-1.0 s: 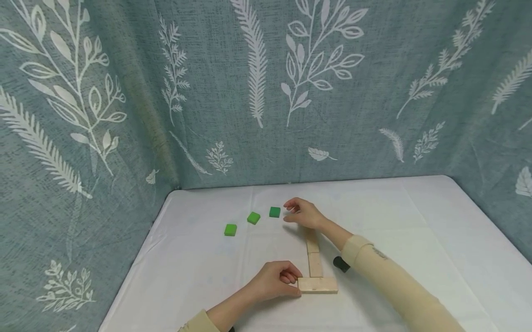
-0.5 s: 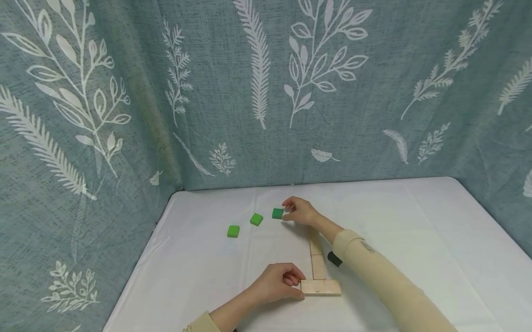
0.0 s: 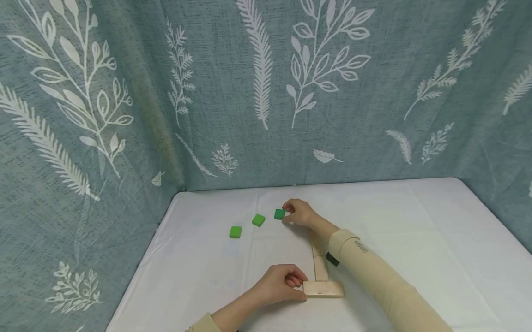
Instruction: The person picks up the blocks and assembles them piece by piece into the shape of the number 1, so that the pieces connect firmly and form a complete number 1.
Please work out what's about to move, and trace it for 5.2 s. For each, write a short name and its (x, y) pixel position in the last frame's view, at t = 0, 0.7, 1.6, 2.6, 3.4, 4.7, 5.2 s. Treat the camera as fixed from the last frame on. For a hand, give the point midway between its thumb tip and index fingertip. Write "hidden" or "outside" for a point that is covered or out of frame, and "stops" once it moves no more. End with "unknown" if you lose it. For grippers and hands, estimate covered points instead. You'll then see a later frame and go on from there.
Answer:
dark green square block: (279, 214) (280, 213) (290, 210) (307, 212) (312, 219) stops
right hand: (272, 212) (273, 213) (282, 210) (299, 211) (303, 217) stops

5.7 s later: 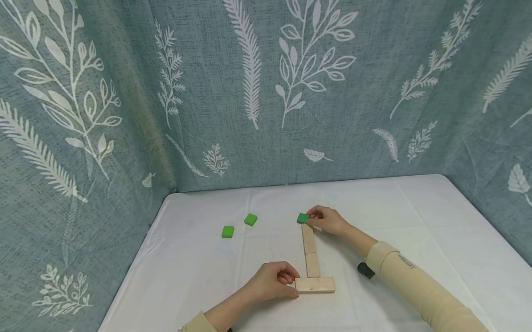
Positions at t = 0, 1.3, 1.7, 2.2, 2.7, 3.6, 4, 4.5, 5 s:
left hand: (287, 282) (264, 246) (243, 230) (222, 221) (218, 225) (219, 228) (219, 229) (219, 228) (225, 225)

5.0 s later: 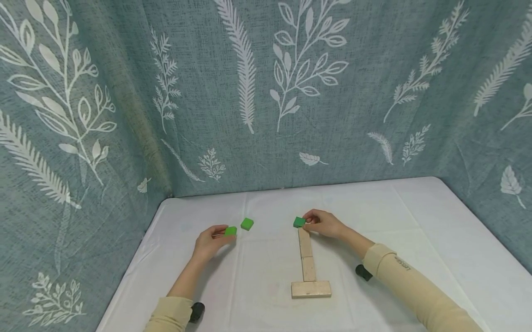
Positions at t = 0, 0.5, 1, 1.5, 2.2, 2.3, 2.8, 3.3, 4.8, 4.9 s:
light green square block: (230, 231) (243, 230) (257, 227) (268, 226) (278, 225) (280, 226) (286, 227) (288, 228) stops
left hand: (221, 230) (234, 228) (248, 226) (258, 225) (268, 224) (270, 224) (275, 224) (278, 226) stops

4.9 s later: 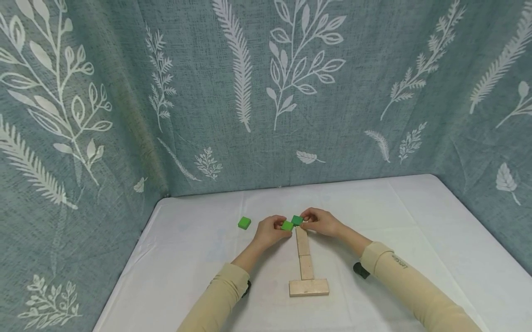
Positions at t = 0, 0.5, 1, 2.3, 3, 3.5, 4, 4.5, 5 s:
left hand: (278, 224) (276, 223) (272, 220) (251, 214) (237, 215) (234, 217) (235, 220) stops

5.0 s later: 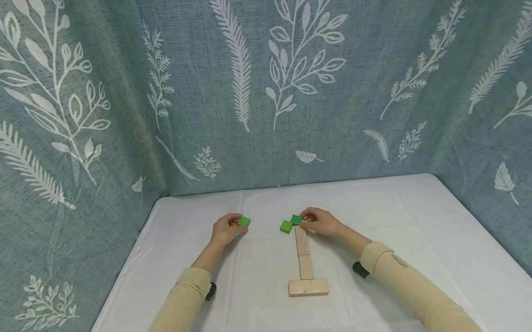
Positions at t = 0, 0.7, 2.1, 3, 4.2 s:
light green square block: (244, 221) (248, 221) (270, 227) (275, 230) (276, 231)
left hand: (234, 220) (239, 220) (260, 226) (265, 229) (266, 230)

